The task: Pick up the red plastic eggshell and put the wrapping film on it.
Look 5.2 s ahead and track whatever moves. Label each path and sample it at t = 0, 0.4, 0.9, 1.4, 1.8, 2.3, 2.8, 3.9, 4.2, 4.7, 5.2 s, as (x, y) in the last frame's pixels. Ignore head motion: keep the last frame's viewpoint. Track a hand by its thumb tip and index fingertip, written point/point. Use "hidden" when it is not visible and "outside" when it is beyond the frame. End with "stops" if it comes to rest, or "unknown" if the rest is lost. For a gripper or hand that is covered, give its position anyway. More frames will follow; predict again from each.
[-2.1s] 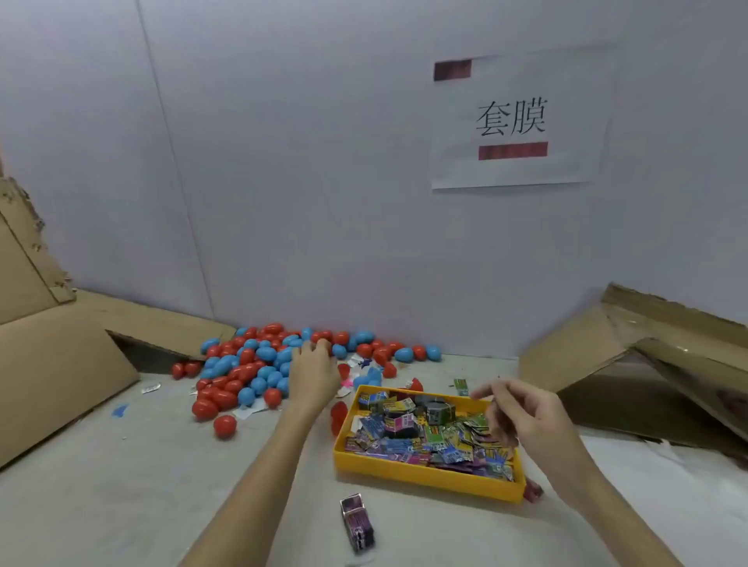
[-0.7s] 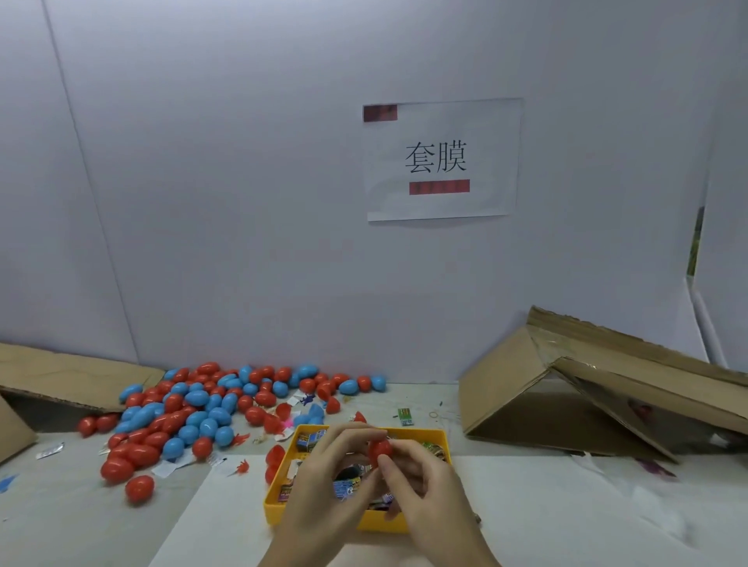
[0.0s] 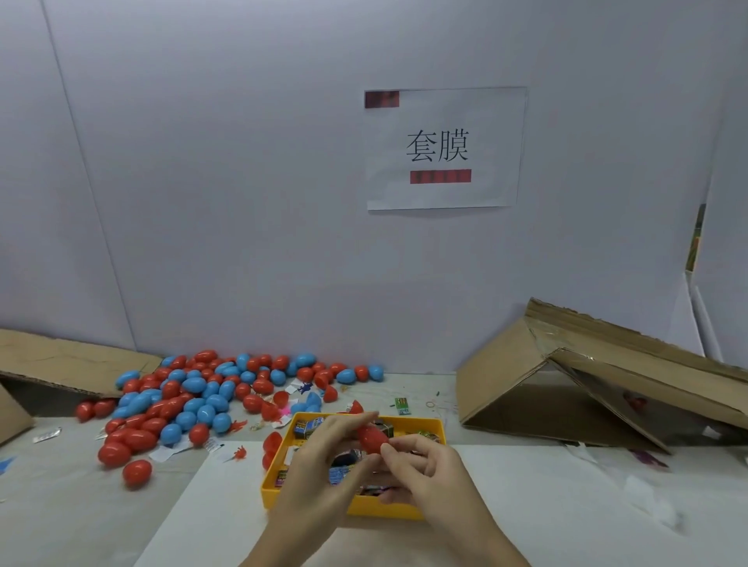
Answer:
red plastic egg: (370, 437) (382, 439) (369, 439) (324, 423) (328, 425) (337, 430) (365, 448) (349, 450) stops
blue printed wrapping film: hidden hidden hidden hidden (379, 470) (397, 463) (392, 454) (388, 446) (383, 455) (375, 447) (377, 454)
left hand: (379, 457)/(377, 411) (377, 451)/(372, 409) (375, 458)/(372, 423) (317, 427)/(325, 403) (325, 430)/(331, 401) (337, 436)/(340, 408) (372, 454)/(370, 429) (355, 442)/(373, 439) (376, 451)/(376, 444) (362, 442)/(370, 434) (372, 444)/(370, 431)
right hand: (379, 451)/(378, 444) (383, 442)/(377, 443) (382, 438)/(376, 452) (392, 442)/(387, 447) (374, 475)/(385, 455) (382, 463)/(389, 462) (387, 431)/(394, 455) (379, 449)/(383, 456) (367, 460)/(377, 459) (379, 447)/(376, 454) (380, 458)/(376, 456)

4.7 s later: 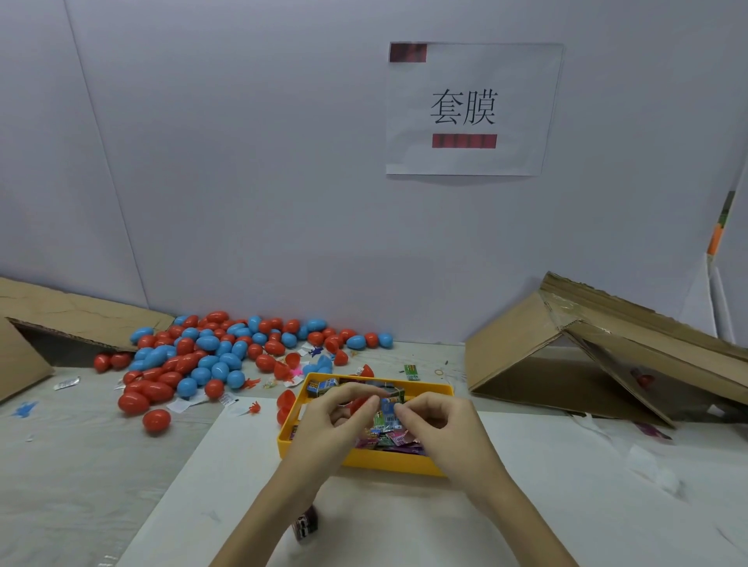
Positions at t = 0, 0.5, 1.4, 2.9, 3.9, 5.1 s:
red plastic egg: (362, 407) (365, 410) (367, 413) (386, 404) (388, 398) (391, 396)
blue printed wrapping film: (390, 406) (393, 412) (400, 395) (413, 408) (401, 392) (398, 412)
left hand: (378, 401)/(386, 393) (389, 402)/(387, 390) (390, 400)/(392, 396) (395, 408)/(388, 388) (396, 415)/(385, 382) (392, 406)/(395, 368)
right hand: (395, 406)/(391, 412) (395, 417)/(392, 414) (398, 397)/(398, 390) (419, 387)/(412, 394) (404, 392)/(404, 380) (397, 390)/(379, 397)

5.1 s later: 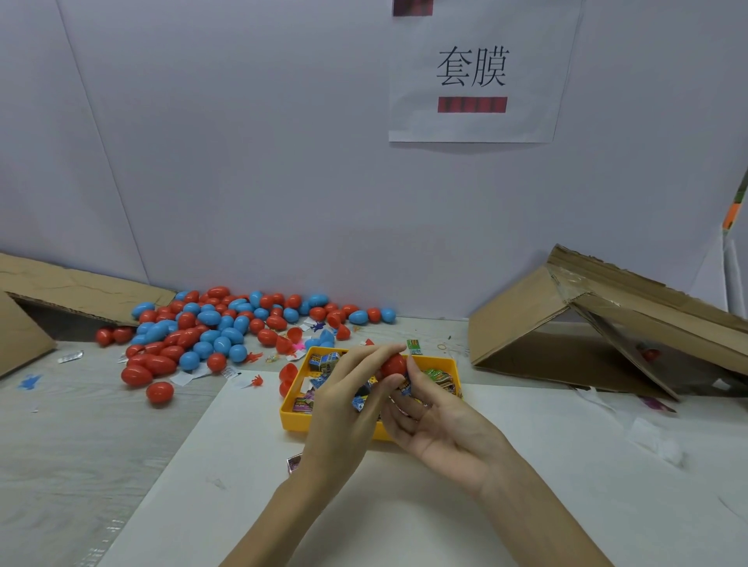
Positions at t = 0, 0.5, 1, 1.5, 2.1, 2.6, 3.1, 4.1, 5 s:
red plastic egg: (394, 367) (396, 373) (398, 374) (393, 377) (401, 369) (395, 374) (603, 264) hidden hidden
blue printed wrapping film: (401, 383) (402, 385) hidden hidden (400, 375) (391, 381) (606, 266) hidden hidden
red plastic egg: (268, 337) (268, 337) (268, 337) (268, 337) (268, 337) (268, 337) (268, 337) hidden (390, 371)
left hand: (395, 377)/(398, 340) (392, 374)/(400, 350) (400, 398)/(406, 355) (396, 392)/(400, 351) (389, 374)/(398, 350) (385, 375)/(384, 346) (346, 356)/(355, 350) (271, 340)/(271, 327) (383, 370)/(382, 354)
right hand: (399, 361)/(381, 369) (400, 358)/(380, 372) (392, 373)/(380, 379) (391, 375)/(380, 369) (387, 383)/(400, 352) (393, 375)/(395, 360) (547, 269)/(532, 266) (418, 370)/(404, 375) (386, 389)/(393, 345)

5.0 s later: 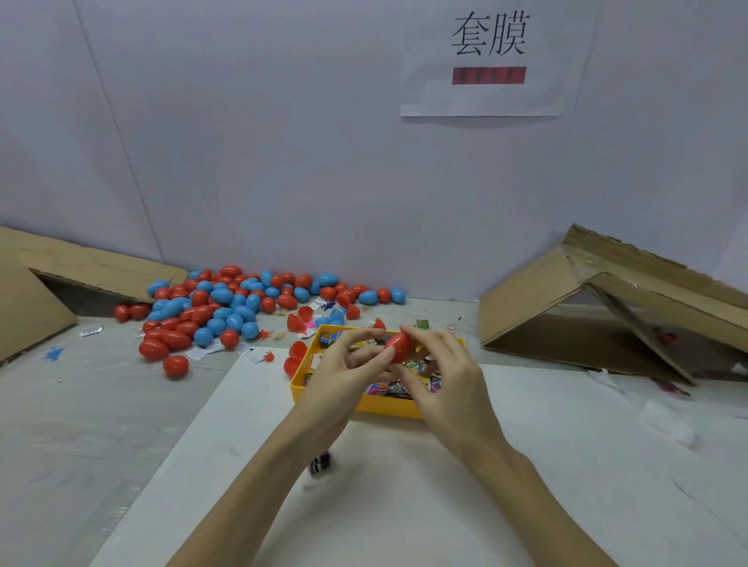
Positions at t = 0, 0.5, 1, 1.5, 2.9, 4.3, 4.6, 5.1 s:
red plastic egg: (399, 346) (379, 347) (369, 345) (374, 353) (389, 356) stops
pink printed wrapping film: hidden hidden (410, 382) (419, 360) (433, 341) (419, 360) stops
left hand: (391, 346)/(391, 332) (371, 332)/(381, 337) (359, 329)/(369, 334) (375, 346)/(380, 334) (402, 360)/(404, 336) (408, 365)/(401, 343) (404, 360)/(397, 338) (404, 360)/(399, 336)
right hand: (395, 365)/(402, 322) (406, 356)/(406, 321) (405, 377)/(417, 367) (429, 351)/(423, 359) (433, 334)/(431, 333) (427, 342)/(418, 360) (423, 342)/(416, 361) (423, 341)/(412, 357)

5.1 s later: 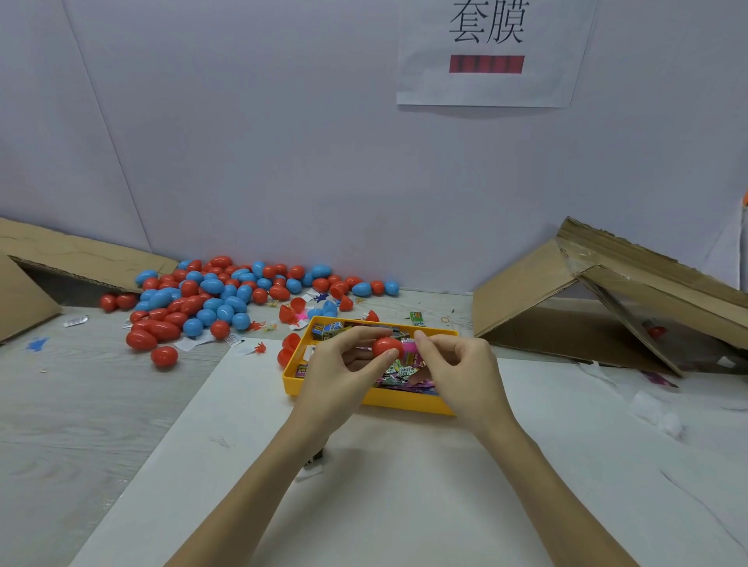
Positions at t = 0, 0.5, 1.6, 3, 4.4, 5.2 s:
red plastic egg: (387, 348) (391, 339) (392, 334) (390, 343) (383, 342) outside
pink printed wrapping film: (409, 348) (407, 335) (405, 341) (397, 341) (389, 341) outside
left hand: (398, 351)/(393, 327) (400, 350)/(391, 320) (398, 350)/(388, 308) (395, 354)/(398, 318) (399, 355)/(382, 325) (366, 341)/(370, 326)
right hand: (417, 332)/(406, 348) (408, 331)/(403, 325) (405, 333)/(393, 332) (394, 336)/(379, 347) (400, 340)/(390, 336) (462, 314)/(444, 309)

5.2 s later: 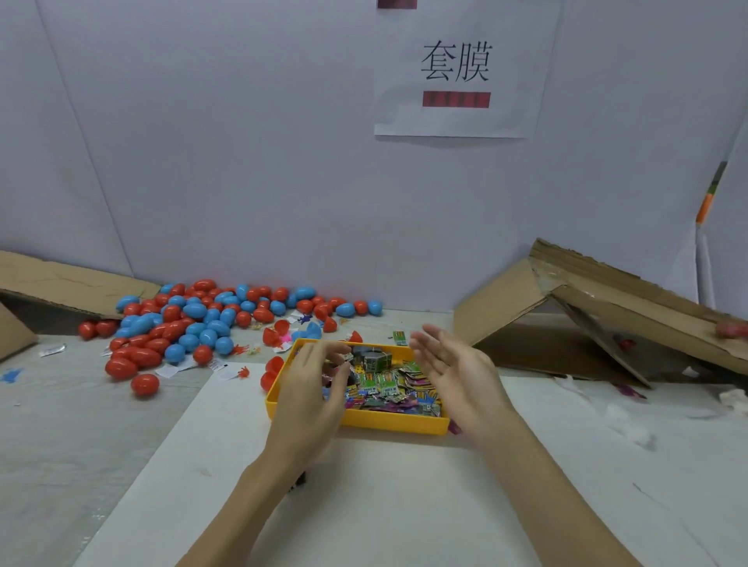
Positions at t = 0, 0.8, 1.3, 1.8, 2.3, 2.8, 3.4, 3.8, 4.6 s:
red plastic egg: (263, 314) (266, 317) (336, 337) (369, 370) (363, 366) (349, 361) (355, 363) (356, 366) (349, 379)
left hand: (346, 365)/(349, 350) (257, 325)/(267, 305) (342, 344)/(344, 323) (371, 378)/(375, 356) (359, 364)/(364, 352) (341, 355)/(352, 342) (347, 358)/(360, 348) (350, 361)/(361, 348) (374, 381)/(371, 369)
right hand: (438, 335)/(421, 331) (414, 355)/(394, 353) (410, 354)/(391, 353) (377, 369)/(372, 356) (404, 360)/(393, 357) (383, 383)/(389, 378) (401, 381)/(390, 369) (382, 379)/(389, 383) (371, 386)/(368, 379)

